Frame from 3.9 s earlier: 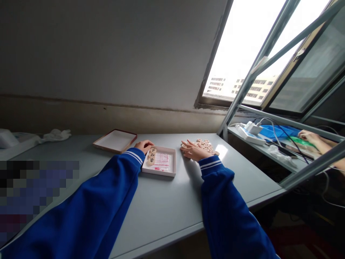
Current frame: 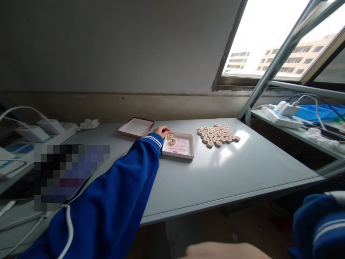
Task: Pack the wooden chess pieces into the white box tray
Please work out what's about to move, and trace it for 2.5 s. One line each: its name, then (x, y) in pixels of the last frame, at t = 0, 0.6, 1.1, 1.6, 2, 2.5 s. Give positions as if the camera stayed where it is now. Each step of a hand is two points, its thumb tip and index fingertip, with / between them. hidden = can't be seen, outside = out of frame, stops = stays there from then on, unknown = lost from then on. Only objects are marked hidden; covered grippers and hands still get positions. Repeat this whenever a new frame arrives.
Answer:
round wooden chess piece: (172, 142) (172, 142) (172, 141) (199, 136) (217, 144) (216, 145)

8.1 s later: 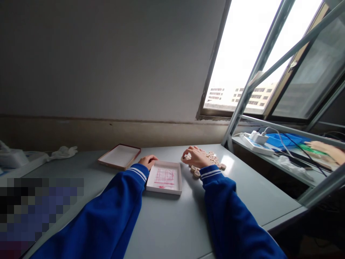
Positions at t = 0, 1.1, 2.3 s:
right hand: (182, 158)/(183, 156) (227, 147)/(226, 143) (229, 154)/(226, 155)

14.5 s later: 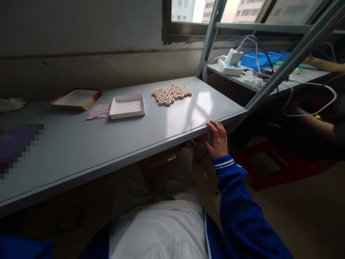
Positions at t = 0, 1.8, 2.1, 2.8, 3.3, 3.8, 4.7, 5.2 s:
white box tray: (128, 106) (128, 106) (128, 106) (128, 106) (128, 106) (128, 106) (114, 102) (106, 94)
folded red-printed chessboard sheet: (99, 112) (99, 112) (99, 112) (99, 112) (99, 112) (99, 112) (94, 117) (91, 120)
round wooden chess piece: (168, 103) (168, 103) (168, 103) (167, 102) (129, 97) (120, 104) (147, 99) (158, 103)
right hand: (204, 138)/(208, 124) (195, 134)/(211, 121) unknown

